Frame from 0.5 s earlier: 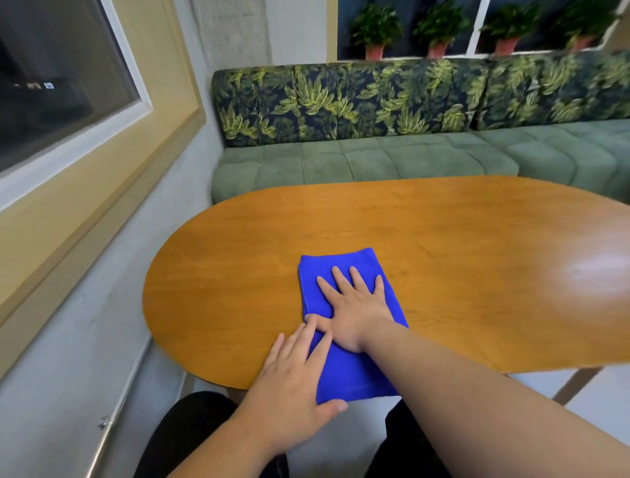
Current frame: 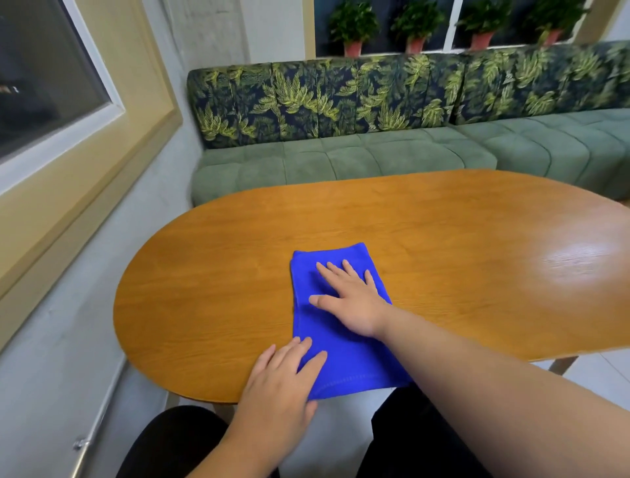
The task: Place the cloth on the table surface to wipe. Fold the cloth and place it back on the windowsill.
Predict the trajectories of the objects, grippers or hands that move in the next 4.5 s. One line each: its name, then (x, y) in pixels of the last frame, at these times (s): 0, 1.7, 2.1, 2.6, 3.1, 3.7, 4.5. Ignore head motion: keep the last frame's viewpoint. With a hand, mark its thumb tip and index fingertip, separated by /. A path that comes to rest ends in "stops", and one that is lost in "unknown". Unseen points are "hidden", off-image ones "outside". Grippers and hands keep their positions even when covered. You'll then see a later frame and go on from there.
blue cloth: (346, 321) (340, 302) (340, 305) hidden hidden outside outside
left hand: (315, 431)/(322, 369) (303, 271)/(300, 279) (313, 285)/(291, 271) unknown
right hand: (310, 295)/(317, 263) (371, 268)/(373, 276) (361, 277)/(376, 284) unknown

